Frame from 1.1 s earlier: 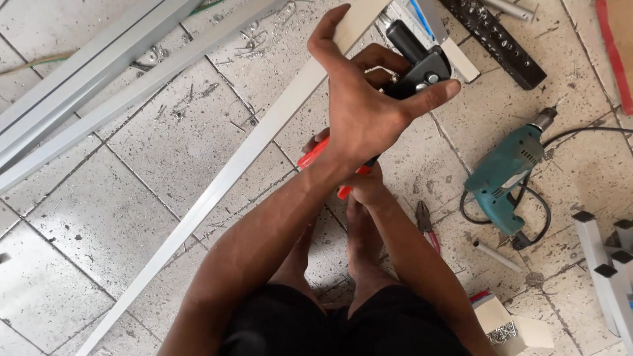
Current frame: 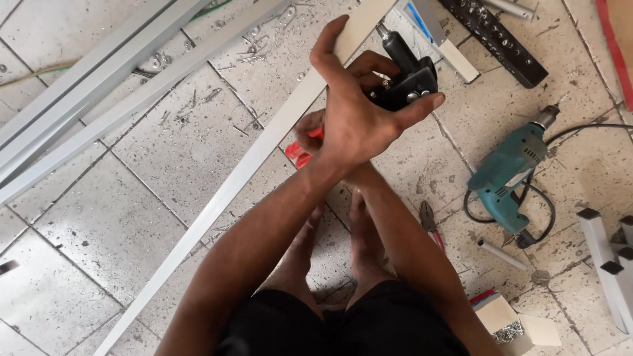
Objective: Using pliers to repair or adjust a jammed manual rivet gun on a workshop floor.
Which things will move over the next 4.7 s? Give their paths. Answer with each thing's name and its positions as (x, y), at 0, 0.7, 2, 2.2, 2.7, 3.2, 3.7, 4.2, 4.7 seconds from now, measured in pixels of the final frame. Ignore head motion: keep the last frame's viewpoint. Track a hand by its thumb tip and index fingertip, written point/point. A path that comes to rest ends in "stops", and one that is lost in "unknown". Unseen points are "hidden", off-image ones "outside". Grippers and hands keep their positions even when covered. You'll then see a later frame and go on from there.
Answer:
black rivet gun with red handles: (381, 101) (387, 97) (410, 103) (421, 101) (386, 97) (387, 93) (386, 94) (422, 92) (406, 96)
left hand: (433, 99)/(345, 24) (438, 84)/(336, 16) (402, 64)/(347, 12) (422, 80)/(356, 13) (436, 90)/(343, 17) (436, 74)/(336, 15) (433, 73)/(335, 13) (418, 67)/(336, 3) (416, 64)/(342, 0)
right hand: (354, 184)/(355, 163) (355, 170)/(353, 156) (375, 174)/(354, 131) (376, 156)/(372, 155) (360, 179)/(355, 164) (408, 189)/(402, 133) (383, 167)/(379, 142) (388, 157)/(378, 148) (380, 157)/(378, 145)

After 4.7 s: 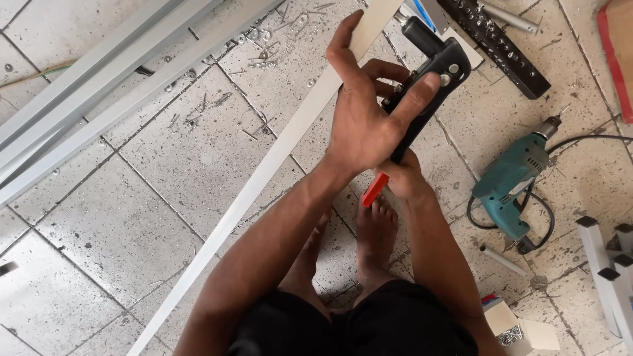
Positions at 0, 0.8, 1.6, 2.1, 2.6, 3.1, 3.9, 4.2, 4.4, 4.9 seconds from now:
black rivet gun with red handles: (411, 109) (400, 102) (397, 110) (398, 106) (410, 110) (408, 100) (394, 103) (398, 102) (401, 104) (372, 113)
left hand: (425, 80)/(354, 19) (441, 91)/(347, 22) (425, 85)/(344, 21) (425, 90)/(347, 25) (428, 88)/(355, 26) (438, 78)/(338, 26) (423, 85)/(339, 23) (428, 86)/(339, 24) (430, 91)/(341, 24) (403, 135)/(395, 102)
right hand: (383, 166)/(381, 155) (441, 180)/(417, 148) (358, 184)/(344, 128) (459, 167)/(414, 127) (392, 191)/(381, 148) (416, 190)/(405, 140) (347, 173)/(354, 135) (355, 185)/(361, 152) (355, 188)/(361, 156) (351, 122)/(368, 83)

